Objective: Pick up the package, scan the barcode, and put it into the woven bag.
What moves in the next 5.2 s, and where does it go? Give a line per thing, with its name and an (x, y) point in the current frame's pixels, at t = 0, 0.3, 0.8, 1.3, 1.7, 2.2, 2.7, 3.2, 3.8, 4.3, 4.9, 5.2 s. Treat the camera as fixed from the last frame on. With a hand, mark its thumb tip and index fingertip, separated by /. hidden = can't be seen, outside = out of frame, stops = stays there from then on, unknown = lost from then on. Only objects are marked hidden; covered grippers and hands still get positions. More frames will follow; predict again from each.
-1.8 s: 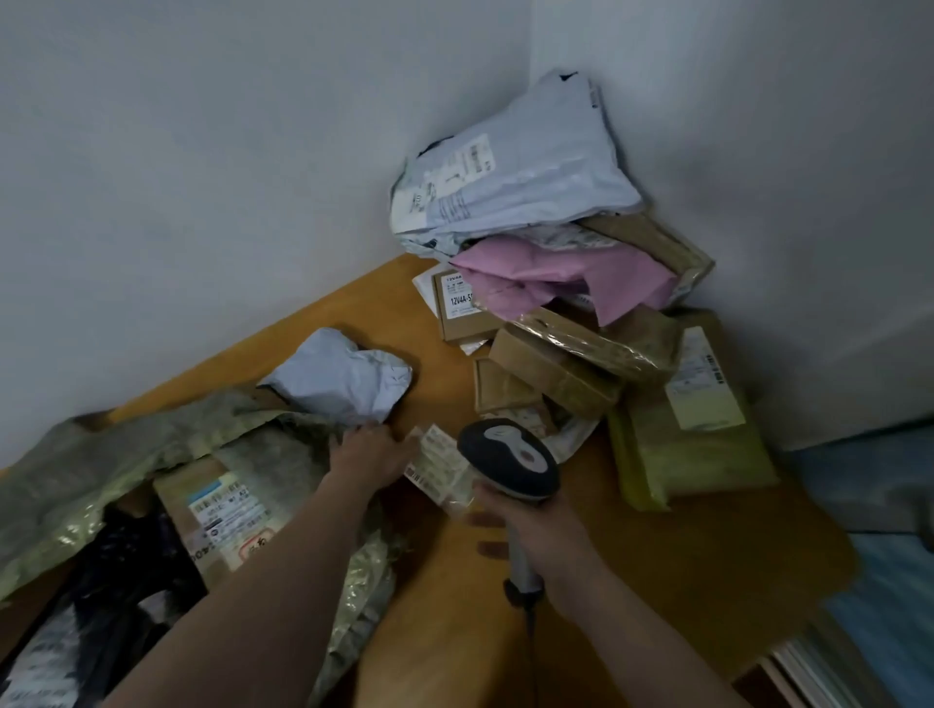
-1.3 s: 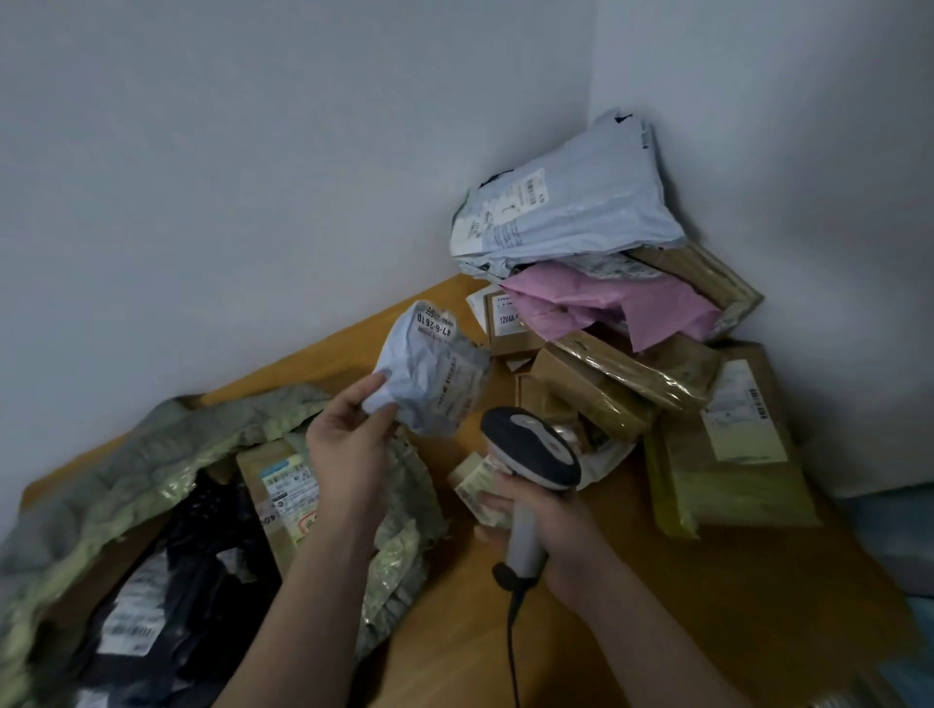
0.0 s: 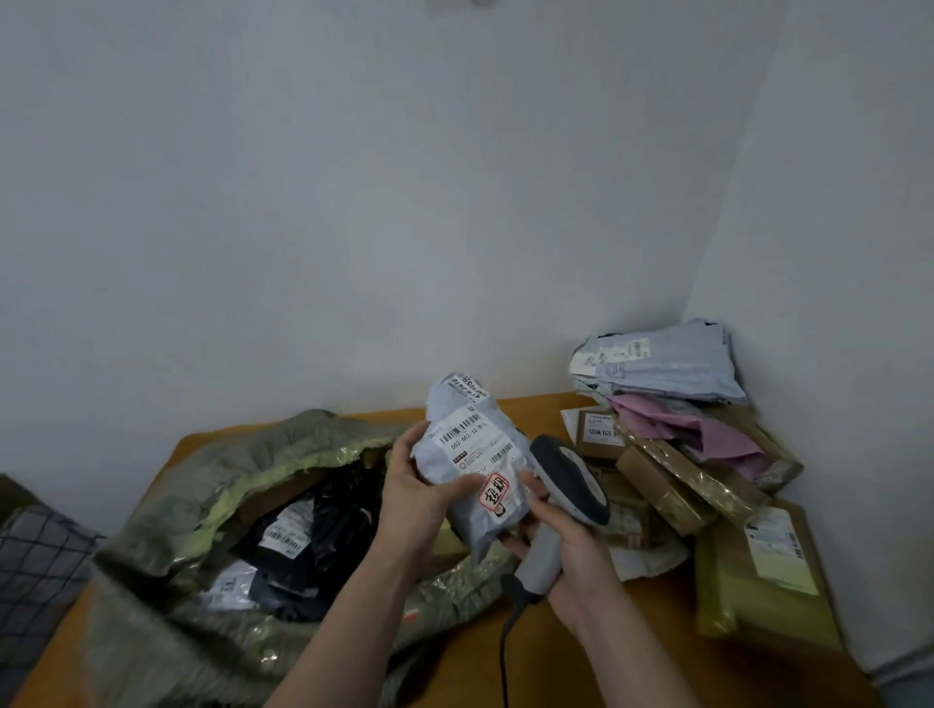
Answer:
handheld barcode scanner: (565, 493) (535, 490) (459, 500) (452, 495) (455, 500) (444, 510) (427, 512) (400, 541) (489, 575) (626, 615) (694, 646) (693, 637)
small pale blue mailer: (473, 460) (457, 475) (406, 456) (400, 455) (395, 453) (387, 455) (361, 470) (348, 525) (344, 528) (334, 528) stops
small taped cardboard box with label: (563, 551) (563, 551) (563, 551) (563, 551) (563, 551) (563, 551) (563, 551) (563, 551) (563, 551) (568, 559) (547, 578) (566, 611)
left hand: (483, 486)/(440, 430) (465, 506)/(439, 452) (402, 496)/(386, 461) (395, 491)/(382, 458) (386, 487)/(377, 457) (378, 486)/(370, 456) (358, 494)/(339, 456) (331, 535)/(334, 480) (382, 541)/(373, 508) (576, 567)/(580, 507) (603, 630)/(585, 554) (615, 627)/(599, 595)
right hand: (522, 502)/(514, 484) (492, 511)/(497, 484) (428, 527)/(449, 551) (421, 524)/(437, 540) (427, 528)/(444, 545) (417, 540)/(429, 551) (396, 540)/(406, 547) (374, 565)/(389, 591) (459, 590)/(465, 616) (587, 622)/(603, 655) (662, 663)/(692, 690) (657, 636)/(673, 624)

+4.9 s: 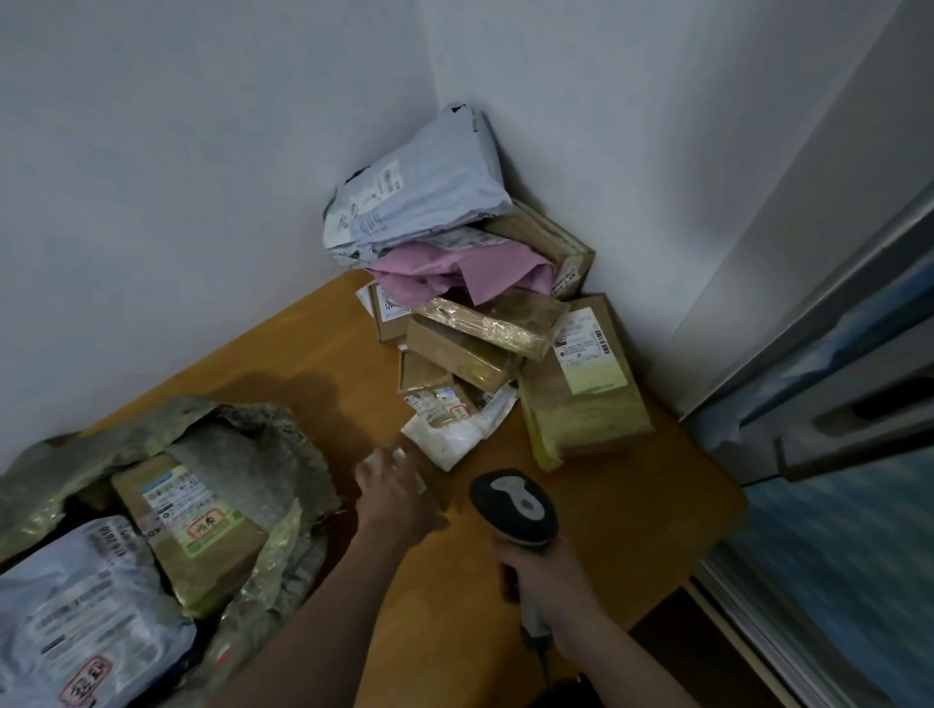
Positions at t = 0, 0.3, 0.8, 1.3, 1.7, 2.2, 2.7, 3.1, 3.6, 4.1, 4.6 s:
handheld barcode scanner: (517, 517) (510, 514) (420, 494) (259, 499) (168, 542) (145, 571) (175, 549) (167, 554) (184, 549) (168, 553) (60, 647)
small taped cardboard box with label: (397, 485) (419, 513) (377, 492) (251, 501) (199, 533) (142, 548) (154, 540) (153, 538) (179, 521) (166, 515) (135, 510)
left hand: (449, 522)/(414, 453) (451, 524)/(429, 500) (327, 501)/(342, 472) (99, 636)/(60, 642) outside outside outside outside (38, 688)/outside (30, 681)/outside (21, 647)/outside
right hand: (491, 553)/(520, 568) (474, 536)/(490, 511) (336, 557)/(373, 503) (205, 551)/(225, 508) (112, 578)/(132, 540) (102, 605)/(98, 595) (116, 600)/(147, 549) (112, 593)/(134, 556) (124, 581)/(148, 537) (115, 596)/(136, 542) outside

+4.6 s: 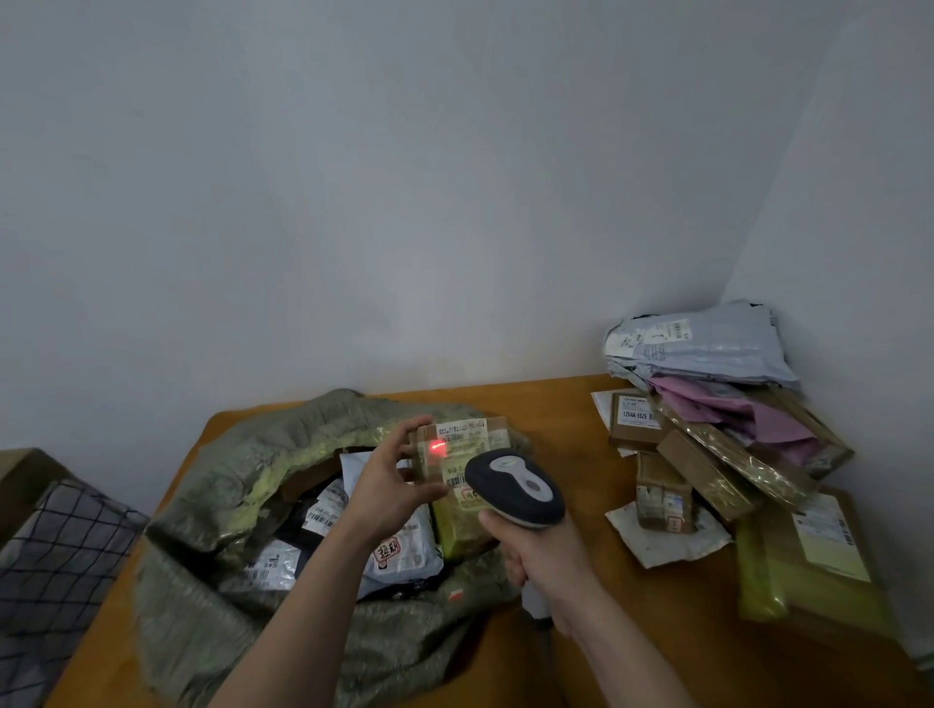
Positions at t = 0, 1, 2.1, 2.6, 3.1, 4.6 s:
handheld barcode scanner: (518, 496) (515, 496) (461, 505) (320, 528) (334, 545) (803, 415)
small taped cardboard box with label: (466, 457) (465, 454) (372, 481) (262, 551) (289, 527) hidden
left hand: (448, 491)/(438, 423) (452, 487)/(440, 421) (336, 473)/(341, 469) (245, 567)/(223, 592) (278, 543)/(258, 573) (709, 387)/(675, 383)
right hand: (478, 518)/(497, 526) (476, 514)/(491, 519) (423, 520)/(432, 506) (270, 542)/(295, 531) (292, 550)/(311, 543) (761, 409)/(761, 408)

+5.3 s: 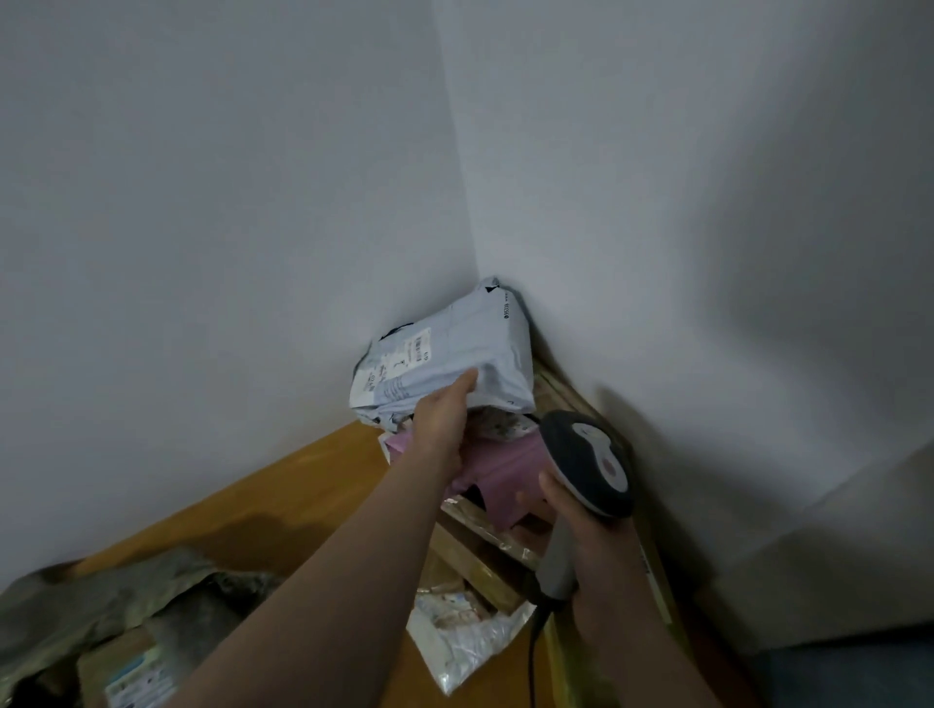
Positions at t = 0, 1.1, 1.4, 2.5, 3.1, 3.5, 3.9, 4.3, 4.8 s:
handheld barcode scanner: (584, 476) outside outside outside outside outside outside outside outside
large pale blue mailer: (445, 358) (217, 558) (167, 597) (103, 592) (99, 613) outside (58, 693) outside outside
green woven bag: (124, 635) (124, 635) (124, 635) (124, 635) (124, 635) (124, 635) (124, 635) (124, 635) outside
left hand: (479, 372)/(483, 385) outside outside outside outside outside outside outside outside
right hand: (532, 483)/(557, 468) outside outside outside outside outside outside outside outside

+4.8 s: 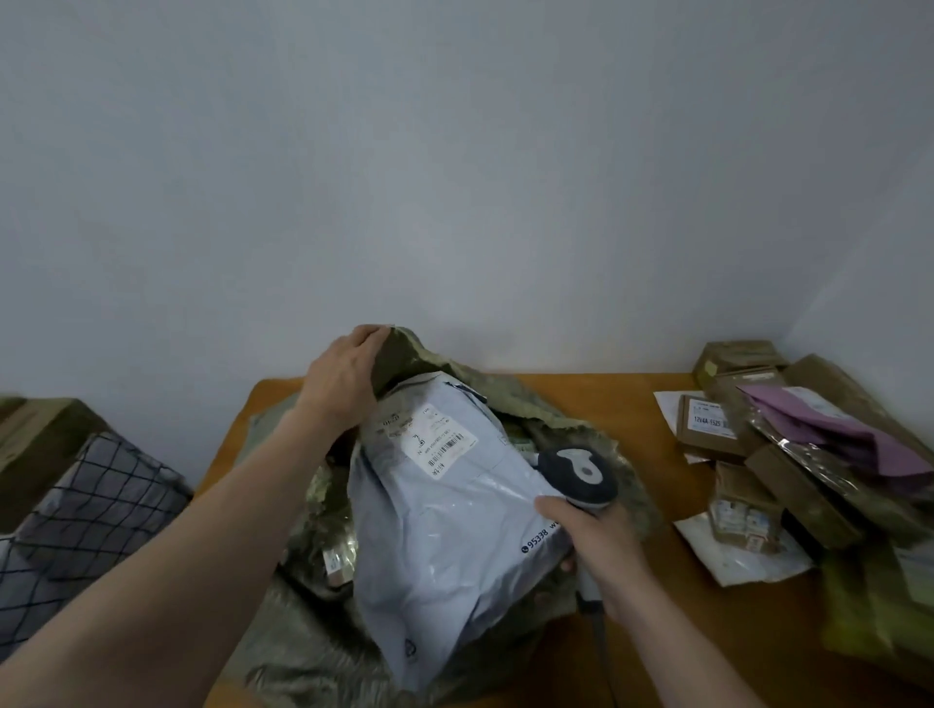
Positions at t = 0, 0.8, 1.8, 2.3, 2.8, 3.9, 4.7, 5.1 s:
handheld barcode scanner: (579, 485) (573, 443) (491, 409) (670, 463) outside outside (897, 460) (809, 465)
large pale blue mailer: (445, 514) (452, 456) (437, 422) hidden hidden hidden hidden hidden
pink mailer: (832, 425) (832, 425) (832, 425) (832, 425) (832, 425) (778, 434) (741, 388) (704, 370)
green woven bag: (416, 518) (421, 499) (416, 510) (386, 493) (401, 493) stops
left hand: (370, 385)/(383, 332) (363, 359)/(401, 304) (410, 405)/(442, 357) (562, 403)/(541, 401) (854, 465)/(816, 422) (756, 386)/(785, 380) (765, 411)/(731, 445) (714, 431)/(663, 390)
right hand: (532, 507)/(544, 506) (532, 444)/(543, 457) (452, 401)/(463, 420) (626, 470)/(631, 463) (881, 511)/(913, 506) outside (873, 465)/(833, 423) (763, 483)/(767, 447)

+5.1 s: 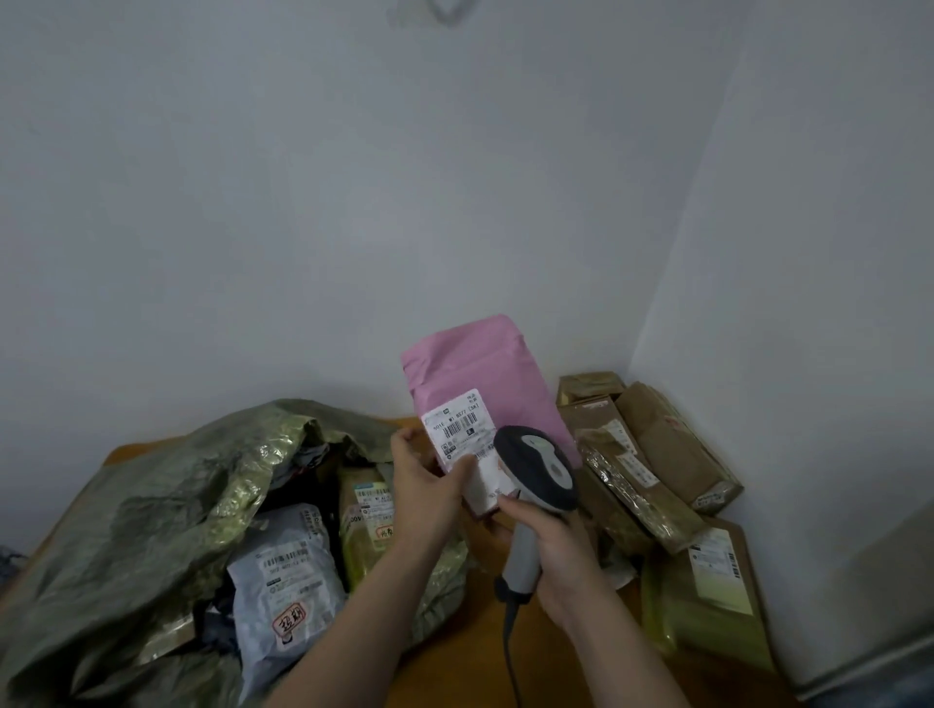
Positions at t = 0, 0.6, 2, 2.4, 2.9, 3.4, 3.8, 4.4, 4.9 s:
handheld barcode scanner: (533, 482) (525, 479) (466, 496) (381, 556) (344, 564) (338, 557) (472, 548) (714, 562) (740, 565)
pink mailer: (482, 404) (465, 451) (400, 459) (328, 558) (317, 543) (303, 540) (286, 536) stops
left hand: (469, 458)/(429, 426) (446, 470)/(447, 436) (393, 475)/(394, 429) (299, 563)/(302, 524) (286, 549)/(266, 499) (317, 581)/(290, 522) (427, 546)/(402, 503) (675, 500)/(652, 463) (689, 526)/(658, 516)
right hand: (492, 502)/(507, 469) (485, 506)/(508, 477) (430, 525)/(428, 518) (342, 592)/(350, 566) (295, 593)/(328, 566) (304, 583)/(305, 566) (433, 561)/(444, 537) (671, 554)/(699, 542) (701, 555)/(729, 547)

